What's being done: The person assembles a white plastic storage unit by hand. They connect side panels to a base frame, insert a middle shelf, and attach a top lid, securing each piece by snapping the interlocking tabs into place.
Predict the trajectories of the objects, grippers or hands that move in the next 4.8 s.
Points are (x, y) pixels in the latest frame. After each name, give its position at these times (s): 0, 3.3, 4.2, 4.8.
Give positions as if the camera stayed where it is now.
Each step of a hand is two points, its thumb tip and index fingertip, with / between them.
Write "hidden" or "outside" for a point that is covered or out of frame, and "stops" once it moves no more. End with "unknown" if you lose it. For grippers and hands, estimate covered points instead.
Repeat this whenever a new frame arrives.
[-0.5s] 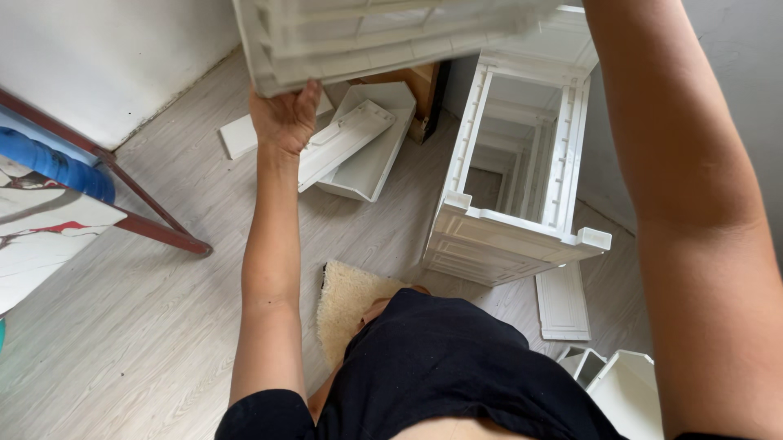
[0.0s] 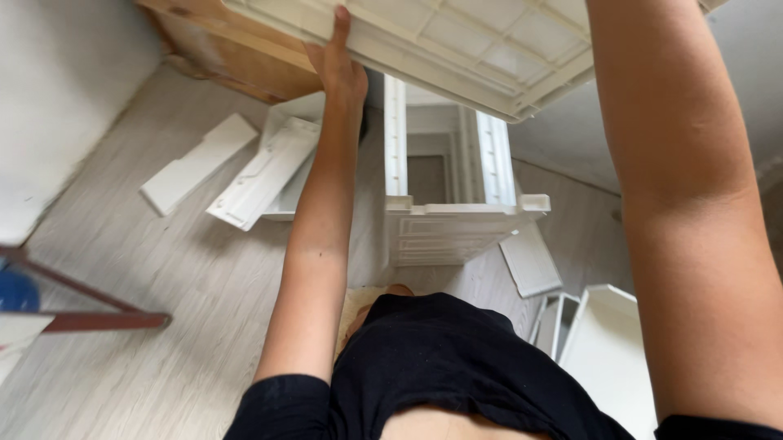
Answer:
white plastic top lid: (471, 37) (521, 22) (480, 84) (480, 84)
white grooved side panel: (527, 254) (527, 254) (527, 254) (497, 227)
left hand: (337, 15)/(311, 12) outside/(407, 0) (504, 265)/(527, 253) (481, 287)/(495, 269)

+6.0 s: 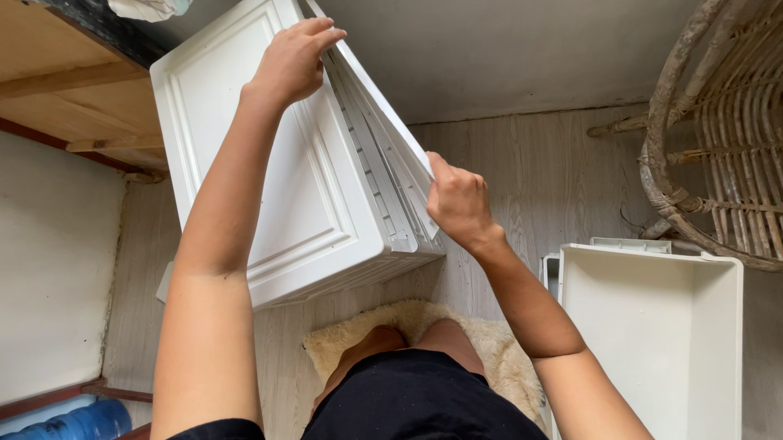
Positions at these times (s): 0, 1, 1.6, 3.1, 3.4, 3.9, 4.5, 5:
white plastic top lid: (272, 159) (272, 159) (283, 135) (288, 128) (288, 125) (292, 122) (293, 127) (284, 156)
white grooved side panel: (383, 128) (380, 160) (368, 135) (368, 136) (367, 131) (368, 140) (367, 146) (375, 147)
left hand: (308, 61)/(340, 37) (354, 98)/(344, 103) (407, 222)/(399, 213) (393, 199)/(378, 200) (400, 194)/(384, 199) (406, 204)/(378, 207) (408, 209)/(388, 210) (404, 197)/(391, 189)
right hand: (438, 179)/(429, 157) (405, 236)/(399, 184) (405, 244)/(400, 202) (401, 239)/(399, 207) (401, 241)/(400, 210) (403, 240)/(400, 212) (400, 242)/(398, 212) (397, 246)/(401, 212)

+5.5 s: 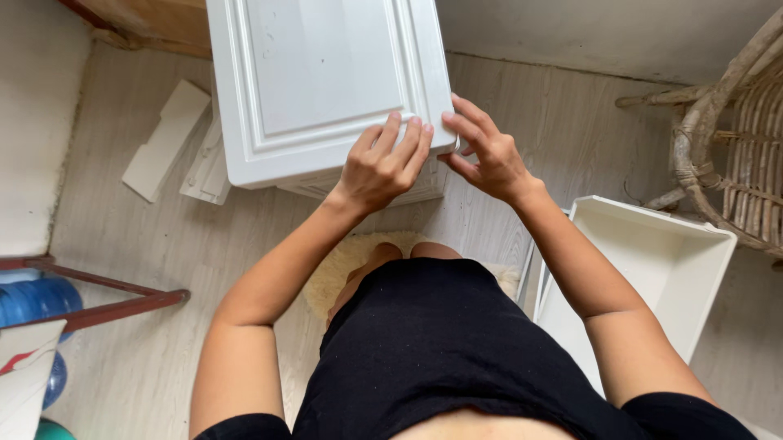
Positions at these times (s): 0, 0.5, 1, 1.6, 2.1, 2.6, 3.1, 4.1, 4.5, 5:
white plastic top lid: (324, 49) (325, 56) (324, 54) (331, 44) (334, 31) (340, 33) (342, 38) (347, 64) (339, 66) (344, 71)
left hand: (421, 143)/(427, 122) (425, 151)/(428, 130) (428, 137)/(430, 119) (421, 132)/(439, 108) (427, 134)/(442, 96) (437, 136)/(449, 95) (378, 175)/(384, 106) (285, 202)/(258, 153) (285, 193)/(258, 159) (287, 194)/(260, 164)
right hand: (441, 154)/(446, 114) (451, 155)/(462, 129) (445, 155)/(454, 136) (448, 145)/(453, 128) (449, 140)/(469, 117) (449, 138)/(458, 116) (447, 151)/(459, 110) (480, 148)/(503, 94) (485, 150)/(508, 94) (489, 139)/(504, 107)

